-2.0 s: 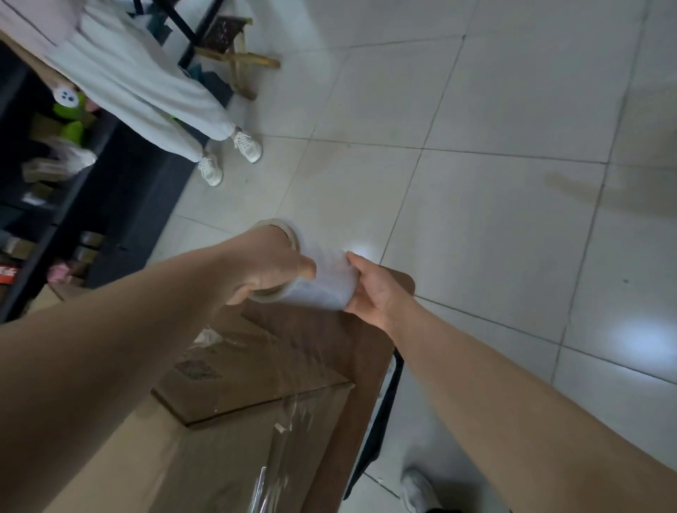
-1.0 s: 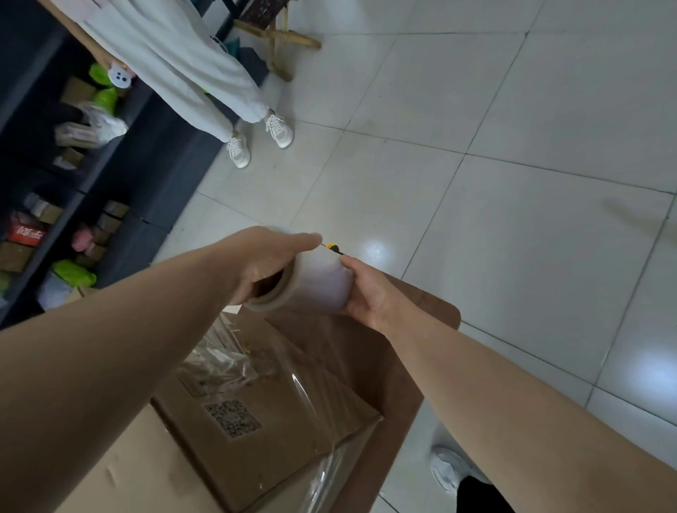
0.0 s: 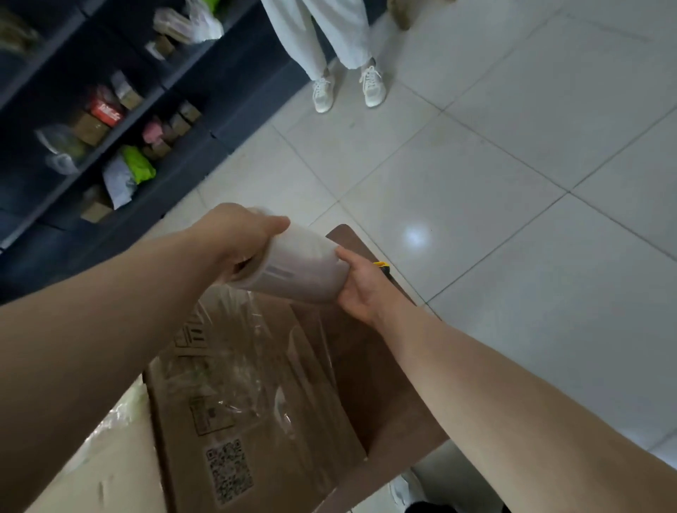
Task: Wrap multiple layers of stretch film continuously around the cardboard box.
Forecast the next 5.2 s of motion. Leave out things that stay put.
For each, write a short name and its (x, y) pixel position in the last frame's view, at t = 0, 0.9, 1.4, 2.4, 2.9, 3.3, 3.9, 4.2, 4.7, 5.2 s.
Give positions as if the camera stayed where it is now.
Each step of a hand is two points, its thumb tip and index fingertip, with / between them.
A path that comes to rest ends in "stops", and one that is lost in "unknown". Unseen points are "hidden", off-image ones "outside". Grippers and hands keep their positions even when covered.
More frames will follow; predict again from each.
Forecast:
roll of clear stretch film: (294, 263) (244, 249) (220, 244) (183, 251) (161, 252) (154, 259) (130, 297) (107, 309) (93, 336) (74, 358)
left hand: (296, 216)/(273, 234) (241, 204)/(231, 232) (213, 222)/(191, 228) (178, 230)/(159, 239) (151, 229)/(139, 241) (120, 222)/(126, 233) (90, 257)/(108, 274) (87, 285)/(82, 300) (61, 312)/(62, 334) (26, 331)/(47, 353)
right hand: (334, 250)/(315, 251) (283, 236)/(266, 244) (256, 240)/(249, 245) (217, 240)/(210, 254) (195, 244)/(186, 254) (181, 251)/(176, 259) (151, 282)/(152, 299) (133, 295)/(132, 311) (124, 324)/(119, 342) (108, 342)/(101, 357)

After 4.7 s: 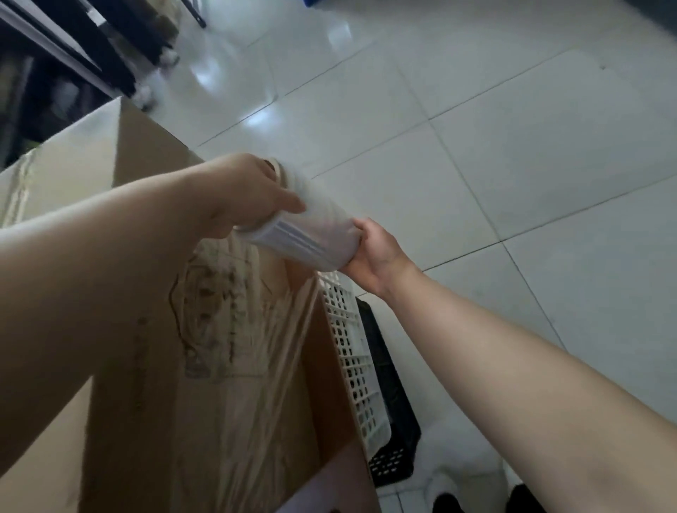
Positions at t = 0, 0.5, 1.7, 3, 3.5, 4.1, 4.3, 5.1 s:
roll of clear stretch film: (305, 222) (284, 202) (260, 155) (221, 127) (198, 123) (167, 134) (151, 143) (112, 166)
left hand: (309, 205)/(282, 212) (289, 159)/(266, 194) (264, 107)/(237, 122) (211, 115)/(202, 111) (198, 97)/(179, 101) (162, 101)/(149, 104) (148, 116)/(126, 111) (104, 147)/(93, 146)
right hand: (348, 223)/(324, 224) (332, 202)/(309, 205) (296, 157)/(278, 169) (257, 144)/(242, 152) (232, 136)/(217, 150) (204, 150)/(201, 153) (188, 157)/(177, 166) (147, 170)/(142, 190)

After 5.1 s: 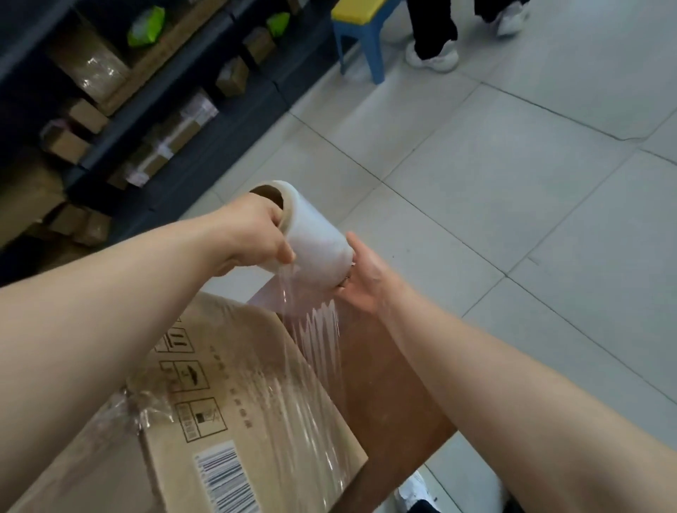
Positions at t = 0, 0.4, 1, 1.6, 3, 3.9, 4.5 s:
roll of clear stretch film: (305, 237) (277, 231) (225, 235) (190, 240) (110, 284) (73, 340) (34, 375)
left hand: (301, 256)/(290, 250) (281, 213)/(262, 215) (214, 194)/(193, 208) (179, 226)/(164, 231) (100, 264)/(86, 280) (41, 303)/(41, 327) (14, 350)/(6, 371)
right hand: (345, 238)/(319, 249) (317, 240)/(306, 248) (260, 232)/(252, 245) (229, 235)/(219, 252) (152, 275)/(141, 286) (113, 320)/(107, 332) (73, 359)/(73, 378)

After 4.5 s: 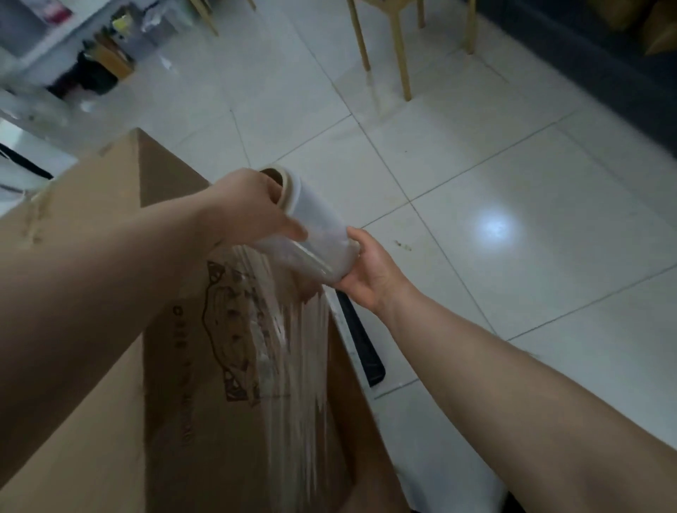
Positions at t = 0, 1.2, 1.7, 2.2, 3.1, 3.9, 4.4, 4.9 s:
roll of clear stretch film: (307, 227) (273, 165) (259, 156) (239, 152) (203, 158) (161, 168) (138, 185) (118, 199)
left hand: (312, 233)/(293, 225) (266, 164)/(266, 151) (254, 130)/(237, 129) (235, 113)/(214, 130) (194, 118)/(178, 132) (155, 137)/(134, 145) (118, 147)/(108, 168) (104, 170)/(91, 187)
right hand: (343, 231)/(323, 235) (309, 176)/(292, 182) (299, 171)/(285, 177) (274, 157)/(257, 172) (234, 164)/(222, 176) (196, 176)/(185, 188) (175, 185)/(166, 204) (150, 202)/(150, 219)

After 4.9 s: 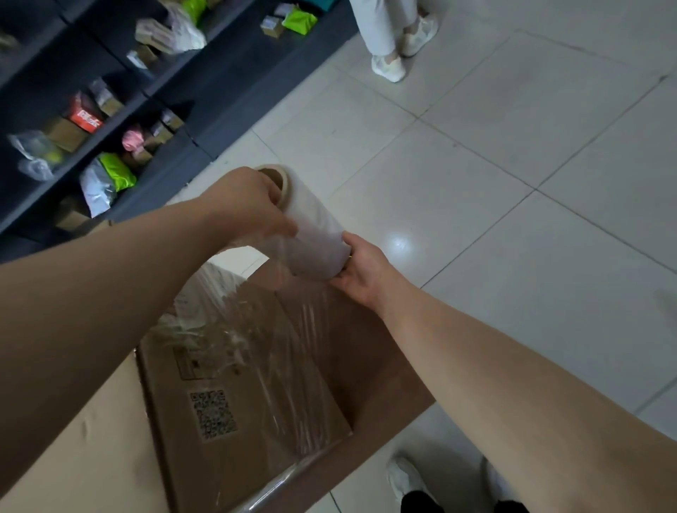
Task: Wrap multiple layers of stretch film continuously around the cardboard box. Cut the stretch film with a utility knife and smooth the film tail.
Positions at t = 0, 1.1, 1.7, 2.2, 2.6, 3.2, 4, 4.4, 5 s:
roll of clear stretch film: (301, 226) (235, 219) (214, 231) (211, 222) (214, 211) (211, 214) stops
yellow and black utility knife: (308, 288) (308, 288) (308, 288) (308, 288) (308, 288) (314, 243) (308, 186) (301, 167) (243, 171)
left hand: (300, 226)/(274, 221) (227, 201)/(206, 209) (208, 213)/(176, 221) (197, 207)/(175, 219) (203, 202)/(181, 219) (199, 203)/(175, 219) stops
right hand: (337, 235)/(323, 238) (271, 229)/(259, 238) (251, 228)/(245, 240) (255, 222)/(252, 229) (300, 242)/(296, 232) (332, 263)/(334, 254) (323, 219)/(319, 222) (305, 190)/(324, 206) (260, 198)/(268, 207)

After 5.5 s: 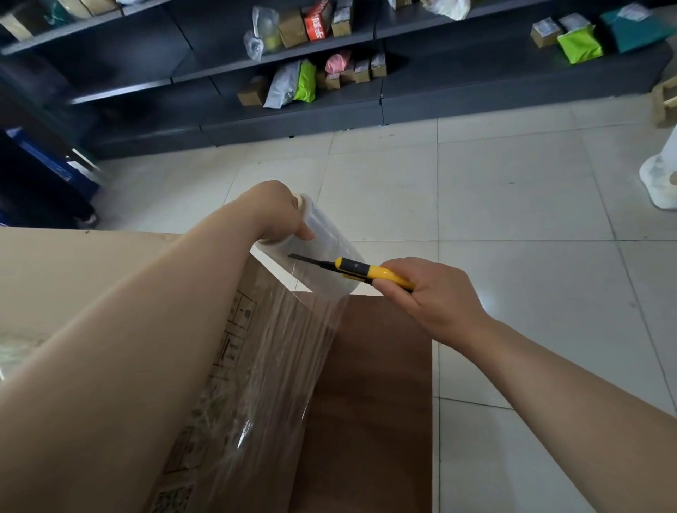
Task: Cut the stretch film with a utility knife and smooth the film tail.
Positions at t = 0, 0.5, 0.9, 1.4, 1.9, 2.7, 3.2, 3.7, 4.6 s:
roll of clear stretch film: (315, 248) (312, 244) (312, 243) (312, 237) (321, 214) (320, 210) (361, 261) (383, 366) (381, 376)
yellow and black utility knife: (370, 274) (370, 276) (369, 277) (385, 289) (393, 293) (419, 273) (473, 273) (445, 317) (404, 333)
left hand: (315, 233)/(288, 228) (314, 230)/(286, 225) (313, 228)/(289, 219) (310, 222)/(288, 217) (307, 203)/(280, 208) (307, 196)/(282, 204) (346, 258)/(321, 260) (368, 371)/(361, 368) (373, 414)/(373, 392)
right hand: (377, 276)/(376, 280) (377, 282)/(378, 283) (373, 283)/(377, 285) (387, 295)/(392, 297) (392, 295)/(402, 300) (417, 296)/(416, 296) (456, 279)/(448, 283) (434, 331)/(425, 312) (416, 344)/(396, 332)

